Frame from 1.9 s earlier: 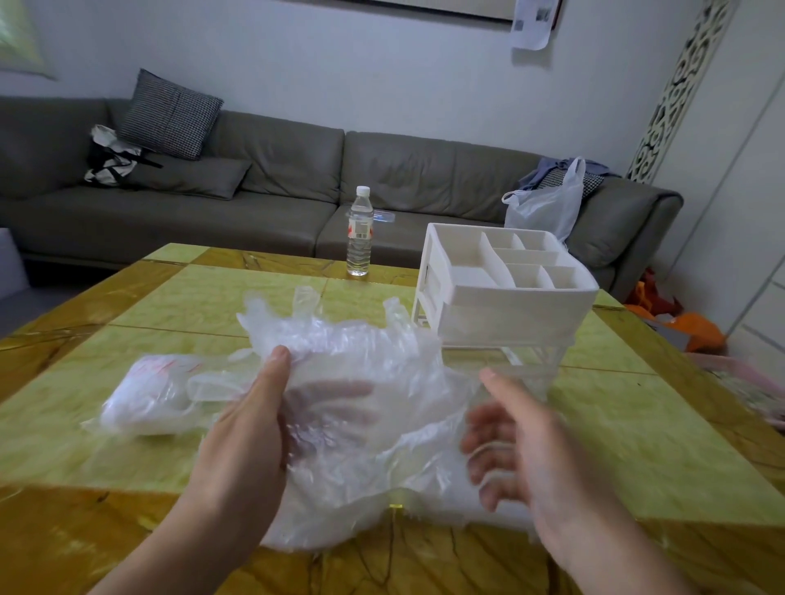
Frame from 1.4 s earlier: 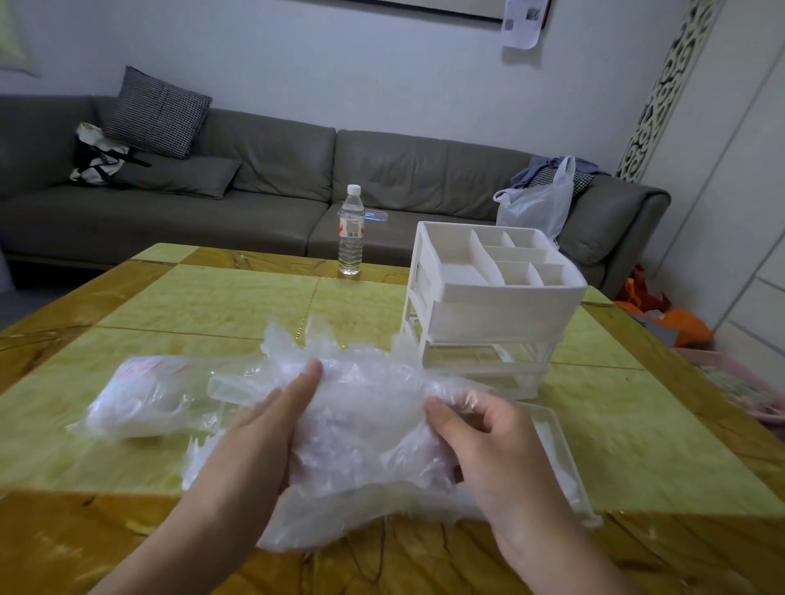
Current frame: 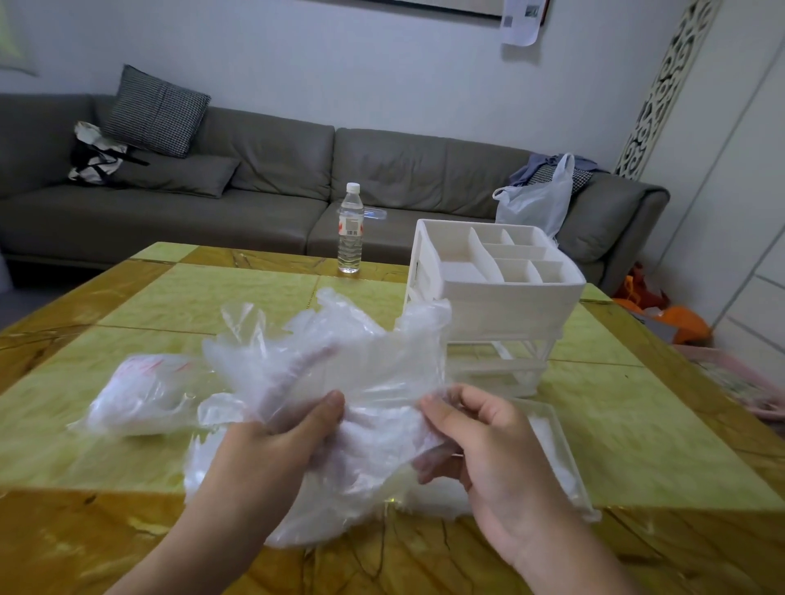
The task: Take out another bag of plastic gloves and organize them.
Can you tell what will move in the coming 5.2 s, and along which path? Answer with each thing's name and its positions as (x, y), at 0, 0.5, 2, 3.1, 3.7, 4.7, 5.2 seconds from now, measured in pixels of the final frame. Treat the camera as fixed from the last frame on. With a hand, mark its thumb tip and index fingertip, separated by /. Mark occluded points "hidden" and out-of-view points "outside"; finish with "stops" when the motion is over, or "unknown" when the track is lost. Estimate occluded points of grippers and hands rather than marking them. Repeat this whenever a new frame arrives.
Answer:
bunch of clear plastic gloves: (356, 393) (488, 329) (480, 447) (536, 454) (509, 453) (509, 455) (513, 473)
left hand: (341, 398)/(350, 408) (411, 421)/(388, 460) (391, 430)/(352, 345) (493, 470)/(480, 422) (484, 451)/(481, 416) (474, 453)/(460, 433) (482, 456)/(462, 412)
right hand: (420, 405)/(419, 417) (509, 352)/(518, 374) (514, 410)/(529, 400) (557, 423)/(557, 377) (484, 486)/(485, 428) (483, 494)/(460, 432) (493, 467)/(500, 453)

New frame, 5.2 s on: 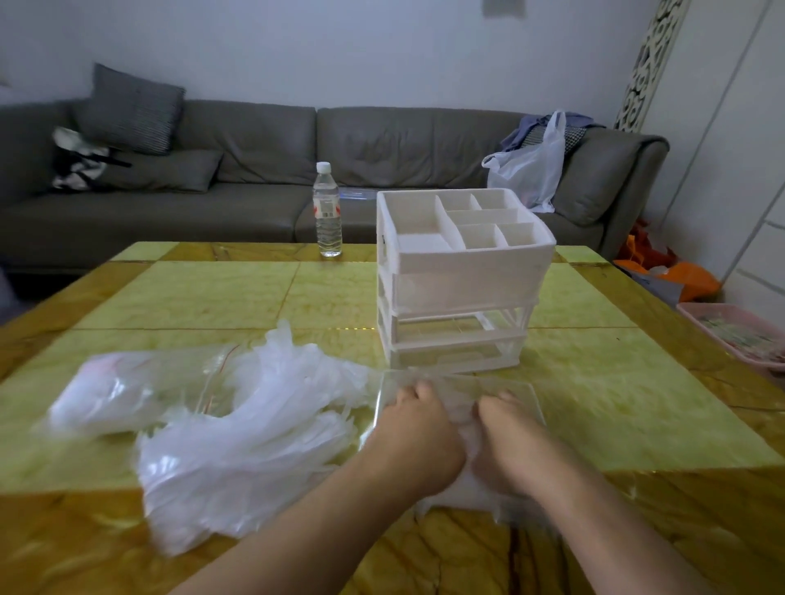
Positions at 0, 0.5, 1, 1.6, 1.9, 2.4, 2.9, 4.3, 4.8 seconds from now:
bunch of clear plastic gloves: (270, 411) (270, 411) (224, 395) (285, 400) (289, 418) (292, 408) (272, 387) (350, 385) (323, 394)
left hand: (447, 431)/(430, 388) (277, 458)/(267, 437) (187, 374)/(175, 405) (240, 389)/(240, 397) (234, 385)/(250, 381) (291, 409)/(350, 412) (277, 418)/(244, 480) (279, 411)/(248, 406) unknown
right hand: (463, 442)/(473, 426) (461, 406)/(430, 403) (343, 432)/(320, 439) (319, 388)/(325, 392) (345, 378)/(346, 391) (347, 376)/(348, 383) (388, 356)/(399, 387) (362, 372)/(377, 387) unknown

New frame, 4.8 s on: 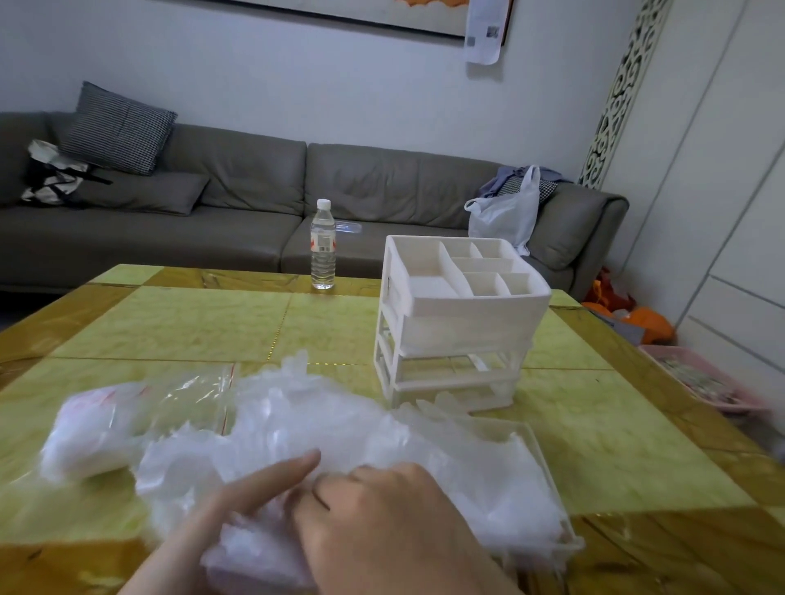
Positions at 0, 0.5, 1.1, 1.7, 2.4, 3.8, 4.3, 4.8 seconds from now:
bunch of clear plastic gloves: (354, 440) (330, 449) (468, 446) (518, 484) (513, 489) (477, 478) (479, 491) (473, 485)

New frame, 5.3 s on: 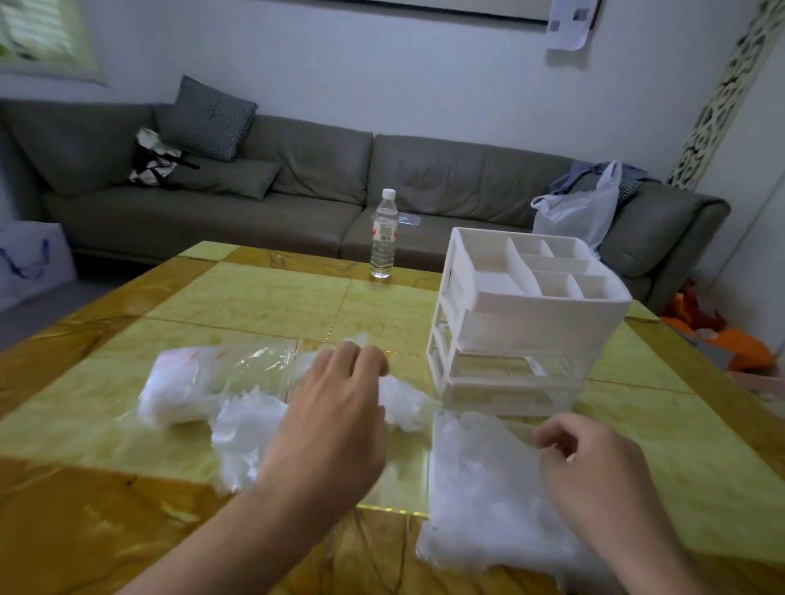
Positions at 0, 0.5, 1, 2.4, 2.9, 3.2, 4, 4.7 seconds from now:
bunch of clear plastic gloves: (270, 423) (270, 423) (324, 425) (335, 419) (317, 418) (328, 421) (321, 414) (308, 421)
left hand: (382, 412)/(389, 369) (305, 400)/(297, 419) (317, 476)/(310, 412) (309, 415)/(300, 412) (351, 497)/(323, 473) (312, 457)/(307, 471) (359, 471)/(344, 421) (260, 500)/(302, 462)
right hand: (558, 463)/(536, 453) (487, 449)/(466, 452) (457, 441)/(431, 444) (308, 429)/(345, 445) (337, 438)/(375, 456) (347, 420)/(383, 442) (343, 426)/(343, 457) (301, 463)/(319, 431)

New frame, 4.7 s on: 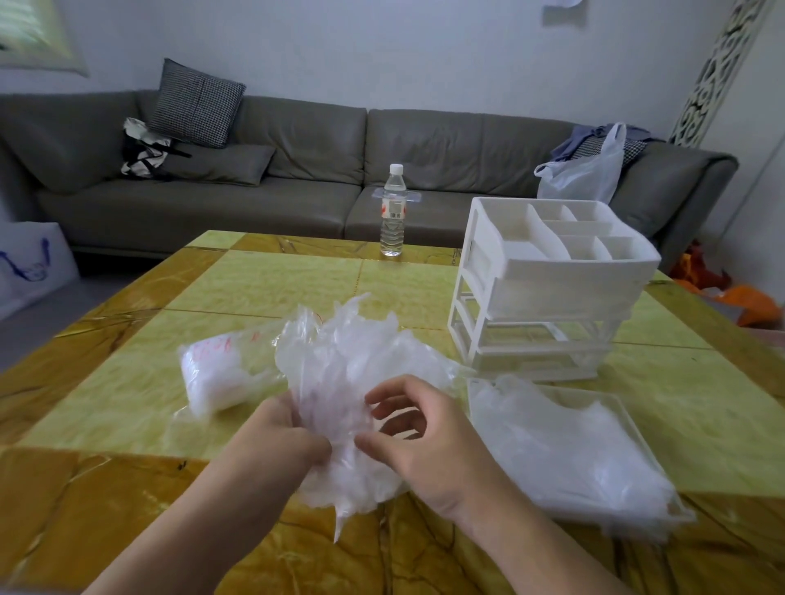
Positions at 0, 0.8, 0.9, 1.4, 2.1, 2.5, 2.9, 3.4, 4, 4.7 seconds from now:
bunch of clear plastic gloves: (343, 399) (358, 394) (358, 394) (306, 334) (380, 388) (395, 383) (393, 390) (382, 354) (395, 361) (407, 340)
left hand: (317, 473)/(353, 435) (387, 438)/(369, 421) (384, 416)/(376, 421) (303, 363)/(320, 353) (339, 378)/(351, 394) (383, 407)/(394, 417) (381, 422)/(374, 450) (375, 403)/(360, 453) (376, 392)/(391, 408) (393, 367)/(401, 356)
right hand: (354, 435)/(367, 404) (371, 429)/(348, 417) (387, 440)/(349, 415) (370, 384)/(349, 416) (419, 396)/(417, 354) (434, 396)/(429, 358) (470, 357)/(458, 379) (428, 361)/(409, 390) (442, 388)/(436, 388) (444, 391)/(442, 385)

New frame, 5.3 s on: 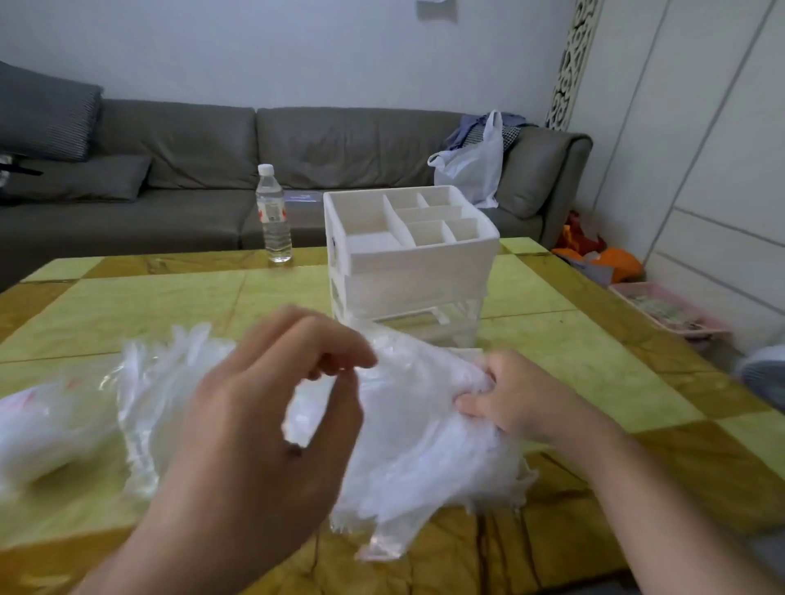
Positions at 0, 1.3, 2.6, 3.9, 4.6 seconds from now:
bunch of clear plastic gloves: (411, 429) (393, 437) (395, 421) (423, 428) (423, 447)
left hand: (347, 377)/(371, 372) (453, 452)/(430, 418) (417, 460)/(417, 465) (411, 430)/(377, 406) (409, 453)/(391, 406)
right hand: (454, 402)/(459, 397) (431, 394)/(416, 383) (446, 470)/(423, 395) (454, 438)/(430, 401) (451, 458)/(437, 422)

